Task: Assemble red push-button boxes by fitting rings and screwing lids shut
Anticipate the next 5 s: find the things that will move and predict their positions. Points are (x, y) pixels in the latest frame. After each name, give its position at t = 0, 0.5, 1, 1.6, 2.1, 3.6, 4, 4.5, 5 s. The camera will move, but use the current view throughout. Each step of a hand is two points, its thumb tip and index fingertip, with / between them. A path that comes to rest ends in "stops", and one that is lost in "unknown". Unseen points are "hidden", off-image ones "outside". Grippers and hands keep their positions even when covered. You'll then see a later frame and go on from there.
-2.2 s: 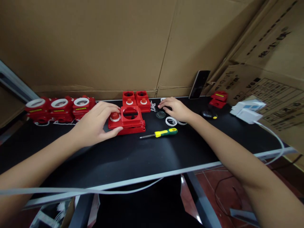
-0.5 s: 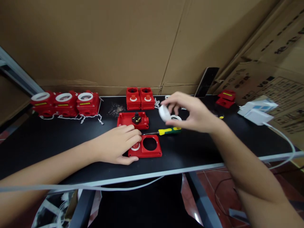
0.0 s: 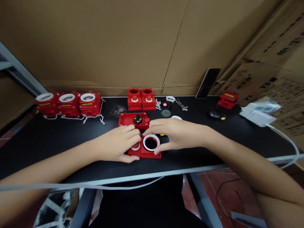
white plastic ring: (151, 142) (144, 143) stops
left hand: (138, 156)/(135, 147) (138, 155)/(129, 147) stops
right hand: (151, 153)/(143, 141) (145, 156)/(139, 142) (145, 156)/(141, 142) (144, 156)/(142, 141) (146, 159)/(139, 138) (150, 151)/(140, 141) (151, 150)/(139, 143) (152, 147)/(143, 141) (145, 153)/(151, 139)

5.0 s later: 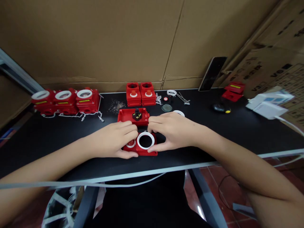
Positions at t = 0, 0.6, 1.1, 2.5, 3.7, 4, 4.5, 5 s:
left hand: (138, 153)/(130, 145) (138, 153)/(130, 145) (138, 153)/(129, 145) (138, 153)/(136, 140) (138, 153)/(132, 143) (139, 153)/(132, 143) stops
right hand: (146, 150)/(152, 136) (152, 129)/(151, 134) (152, 142)/(142, 133) (154, 148)/(138, 140) (156, 144)/(135, 134) (152, 146)/(135, 131) (155, 145)/(136, 133) (147, 151)/(136, 130)

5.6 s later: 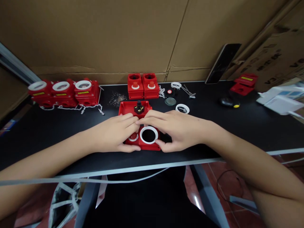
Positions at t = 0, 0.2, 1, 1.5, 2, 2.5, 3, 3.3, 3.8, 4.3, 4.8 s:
left hand: (139, 147)/(133, 137) (140, 147)/(131, 138) (141, 148)/(131, 138) (140, 147)/(134, 137) (141, 148)/(131, 137) (142, 150)/(134, 136) (143, 152)/(127, 140) (143, 153)/(130, 142) (142, 151)/(130, 141) (139, 149)/(130, 142) (140, 149)/(131, 141)
right hand: (156, 140)/(136, 127) (149, 145)/(137, 123) (148, 145)/(136, 123) (156, 141)/(136, 125) (148, 146)/(137, 124) (146, 146)/(135, 124) (139, 145)/(132, 121) (145, 138)/(139, 123) (180, 101)/(179, 106) (179, 90)/(174, 93) (169, 93)/(166, 94)

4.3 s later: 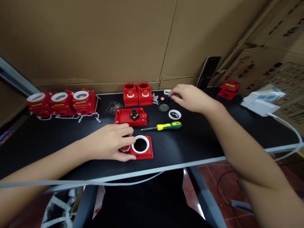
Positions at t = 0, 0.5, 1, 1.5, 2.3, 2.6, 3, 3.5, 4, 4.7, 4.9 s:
black round insert with red label: (162, 99) (163, 98) (159, 90) (130, 110) stops
clear glass disc: (163, 107) (163, 107) (163, 107) (163, 107) (163, 107) (163, 107) (164, 107) (163, 108) (163, 109) (128, 109) (128, 109)
left hand: (135, 155)/(126, 148) (136, 155)/(127, 147) (137, 155)/(128, 146) (138, 155)/(128, 146) (136, 154)/(129, 146) (136, 154)/(128, 145) (138, 156)/(129, 146) (137, 156)/(129, 146) (138, 157)/(130, 145) stops
right hand: (171, 97)/(167, 99) (162, 100)/(161, 101) (163, 89)/(161, 91) (137, 117)/(131, 116) (133, 127)/(122, 112) (131, 126)/(122, 113) (160, 111)/(159, 107) (165, 109)/(163, 110) (166, 105)/(162, 106) (141, 131)/(126, 112) (142, 130)/(126, 114)

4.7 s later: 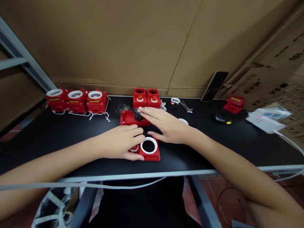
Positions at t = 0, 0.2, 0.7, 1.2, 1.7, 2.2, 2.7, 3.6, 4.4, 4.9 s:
red box lid with button and round opening: (143, 149) (143, 149) (144, 148) (142, 145) (139, 146) (151, 126) (155, 114) (147, 129) (142, 133) (143, 133)
red box base: (135, 118) (135, 118) (135, 118) (135, 118) (134, 119) (131, 121) (129, 131) (141, 144) stops
white plastic ring: (149, 145) (149, 145) (149, 145) (148, 142) (146, 142) (165, 119) (169, 109) (159, 123) (150, 128) (152, 129)
black round insert with red label: (139, 113) (139, 113) (139, 113) (139, 113) (138, 113) (136, 119) (133, 126) hidden (147, 131) (149, 131)
clear glass disc: (139, 111) (138, 111) (139, 112) (140, 112) (139, 112) (136, 118) (134, 124) hidden (148, 129) (150, 131)
left hand: (142, 158)/(137, 146) (143, 158)/(137, 146) (143, 158)/(137, 146) (142, 153)/(135, 145) (130, 125)/(128, 104) (128, 130)/(131, 109) (124, 140)/(131, 114) (135, 147)/(141, 112) (137, 146)/(136, 135) (139, 144)/(148, 131)
right hand: (148, 134)/(136, 114) (148, 133)/(136, 116) (150, 129)/(137, 112) (155, 148)/(153, 136) (147, 161)/(140, 136) (162, 136)/(154, 117) (163, 127)/(157, 105) (156, 139)/(151, 118) (151, 142)/(146, 128) (150, 145)/(145, 129)

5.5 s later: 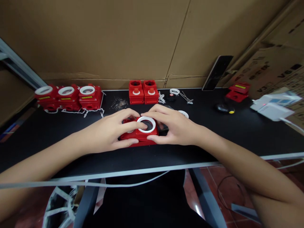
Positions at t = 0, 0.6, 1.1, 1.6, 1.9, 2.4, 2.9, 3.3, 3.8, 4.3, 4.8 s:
left hand: (134, 138)/(146, 129) (137, 140)/(144, 129) (135, 139)/(143, 128) (136, 139)/(142, 130) (135, 139)/(142, 130) (133, 138)/(139, 130) (132, 138)/(138, 130) (132, 138)/(138, 129) (132, 139)/(141, 126) (131, 140)/(142, 123) (131, 142)/(140, 117)
right hand: (146, 139)/(139, 122) (147, 145)/(139, 121) (146, 144)/(140, 120) (146, 144)/(140, 120) (150, 147)/(143, 114) (156, 136)/(142, 116) (156, 134)/(141, 119) (154, 146)/(141, 119) (151, 143)/(141, 122) stops

